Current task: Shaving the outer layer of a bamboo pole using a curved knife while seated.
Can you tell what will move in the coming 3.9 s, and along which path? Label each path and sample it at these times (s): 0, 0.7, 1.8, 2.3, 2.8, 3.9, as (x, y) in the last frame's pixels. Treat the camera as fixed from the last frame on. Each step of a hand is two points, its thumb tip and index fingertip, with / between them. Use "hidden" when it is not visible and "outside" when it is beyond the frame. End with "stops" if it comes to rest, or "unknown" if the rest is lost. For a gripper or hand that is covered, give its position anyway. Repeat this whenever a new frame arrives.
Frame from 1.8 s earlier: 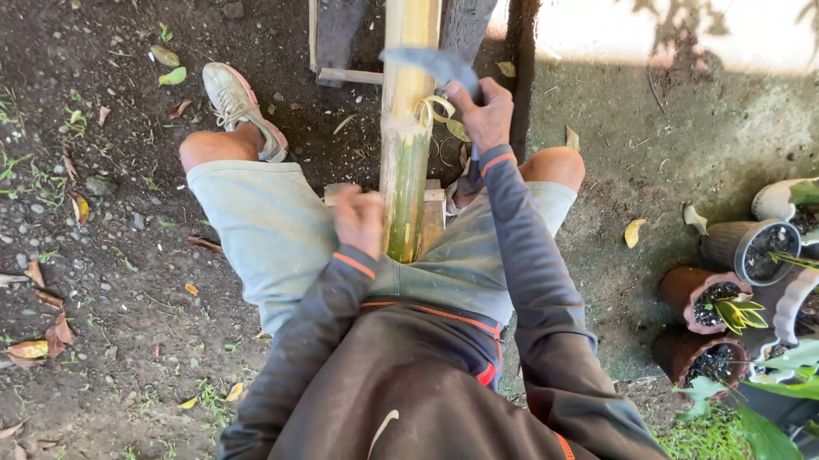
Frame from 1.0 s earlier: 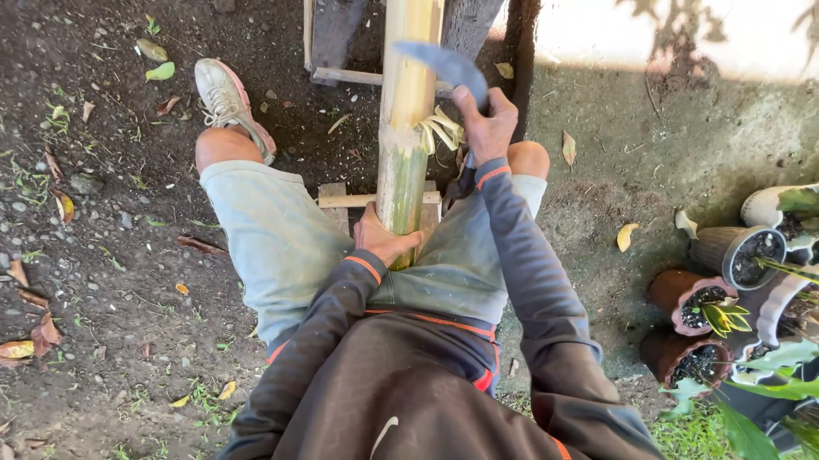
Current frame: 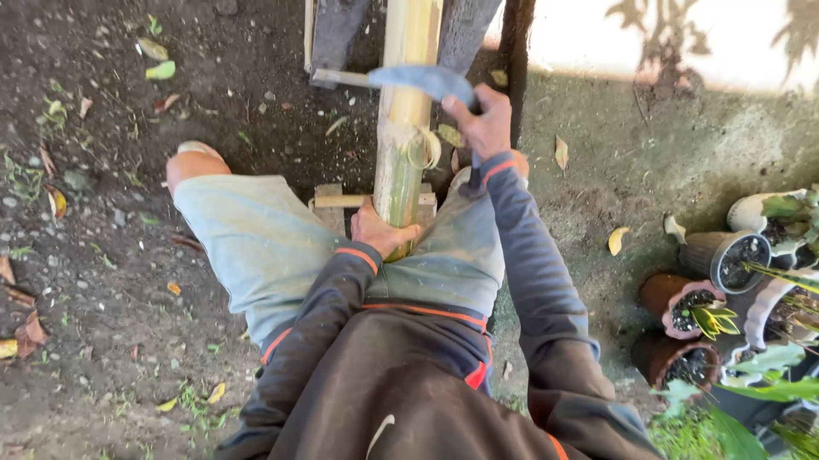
curved knife: (448, 86) (440, 74) outside outside (462, 87) (461, 135)
left hand: (417, 228)/(382, 202) (408, 238)/(408, 209) unknown
right hand: (438, 109)/(457, 119) (438, 92)/(461, 106) outside outside/(494, 6) (454, 99)/(482, 105) (455, 145)/(470, 146)

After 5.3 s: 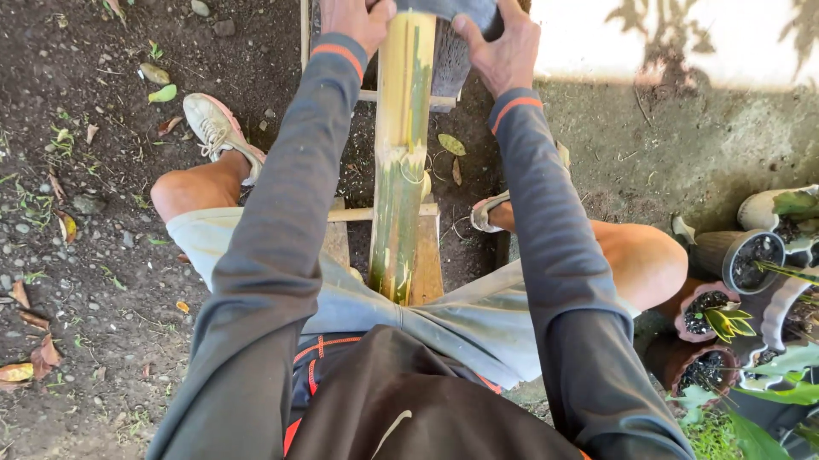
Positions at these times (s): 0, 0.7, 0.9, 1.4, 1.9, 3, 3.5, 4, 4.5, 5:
curved knife: (463, 8) (445, 127) (445, 53) (445, 46) (439, 144) (450, 55) (444, 150) (443, 73) (450, 31) (444, 128)
right hand: (456, 22)/(485, 7) (439, 138)/(472, 142) (441, 72)/(473, 76) (439, 65)/(478, 68) (435, 155)/(465, 156) (441, 67)/(470, 70) (437, 163)/(462, 164) (445, 87)/(461, 84) (447, 43)/(469, 54) (440, 142)/(462, 146)

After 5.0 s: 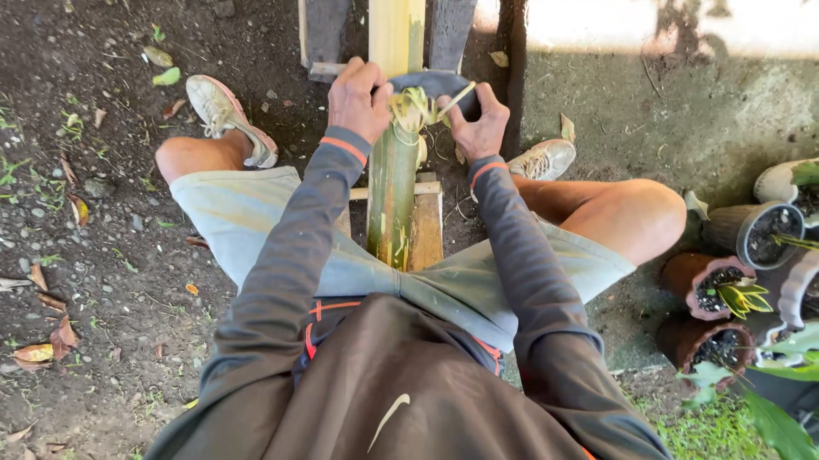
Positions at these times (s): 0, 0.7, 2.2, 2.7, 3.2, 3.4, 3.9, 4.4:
curved knife: (445, 86) (440, 97) (436, 27) outside outside (432, 26) (435, 69) (447, 4)
left hand: (385, 89)/(372, 90) (372, 93)/(363, 95) (380, 40)/(369, 20) outside outside (373, 25)/(359, 28) (379, 73)/(370, 77) outside
right hand: (442, 101)/(465, 106) (439, 111)/(458, 116) (439, 46)/(471, 62) (437, 6)/(465, 24) (428, 9)/(447, 5) (427, 43)/(452, 60) (430, 84)/(454, 88) (439, 15)/(456, 11)

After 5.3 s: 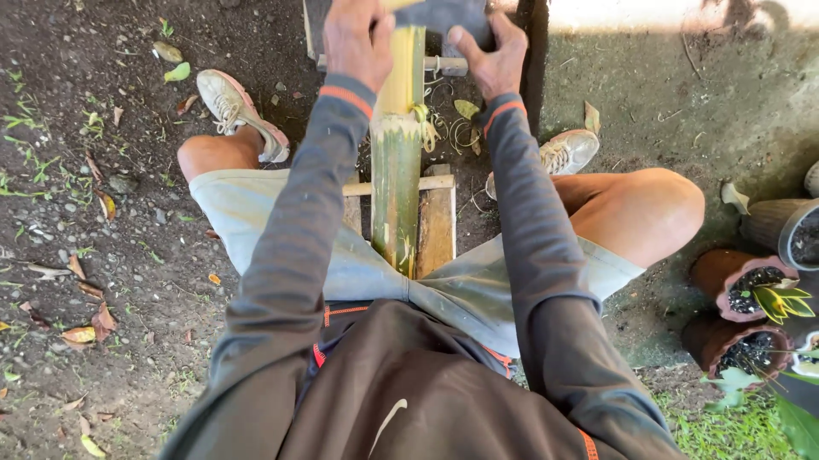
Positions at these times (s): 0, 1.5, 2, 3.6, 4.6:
curved knife: (453, 14) (484, 5) (452, 81) (444, 42) (448, 13)
right hand: (453, 36)/(476, 41) (462, 3)/outside (452, 95)/(483, 99) (439, 57)/(450, 55) (436, 14)/outside

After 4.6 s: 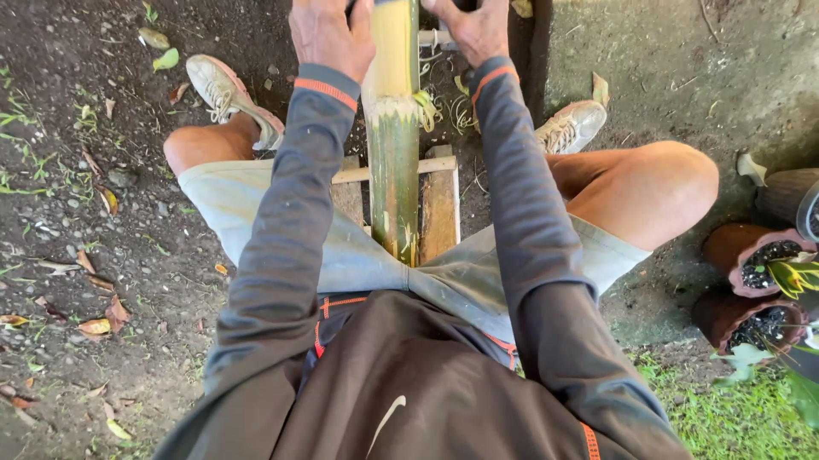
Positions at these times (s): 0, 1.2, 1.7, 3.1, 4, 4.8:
curved knife: (442, 3) (448, 7) (432, 73) (467, 40) (432, 83) outside
bamboo pole: (392, 132) (392, 132) (392, 132) (397, 142) (400, 107) (401, 132)
left hand: outside outside (376, 98)/(369, 98) (425, 218)/(376, 190) (426, 220)/(378, 185) outside
right hand: (429, 3)/outside (430, 3)/(441, 1) (430, 90)/(439, 62) (467, 66)/(465, 68) (407, 87)/(421, 79) outside

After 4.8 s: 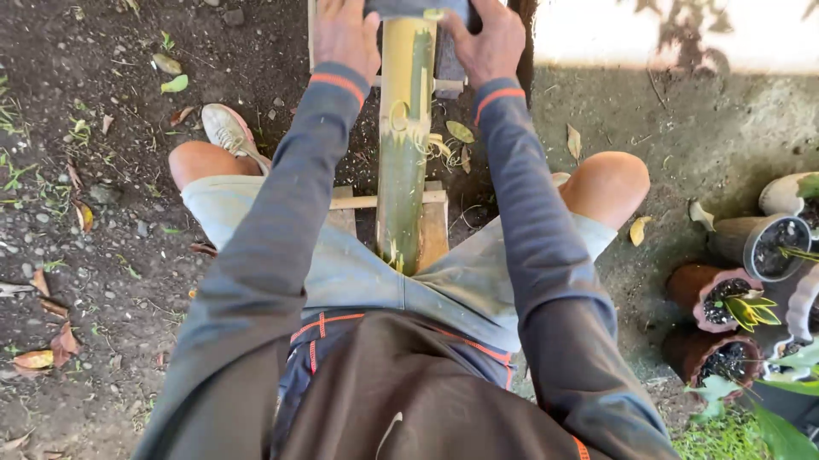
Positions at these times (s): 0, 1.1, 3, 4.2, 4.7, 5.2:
curved knife: (442, 6) (437, 99) (443, 24) (452, 14) (439, 89) (481, 60)
left hand: (375, 14)/outside (380, 102)/(377, 87) (383, 31)/(379, 10) unknown
right hand: (444, 12)/outside (432, 104)/(456, 82) (438, 32)/(458, 13) (438, 12)/(452, 3) (436, 105)/(455, 91) (470, 70)/(477, 92)

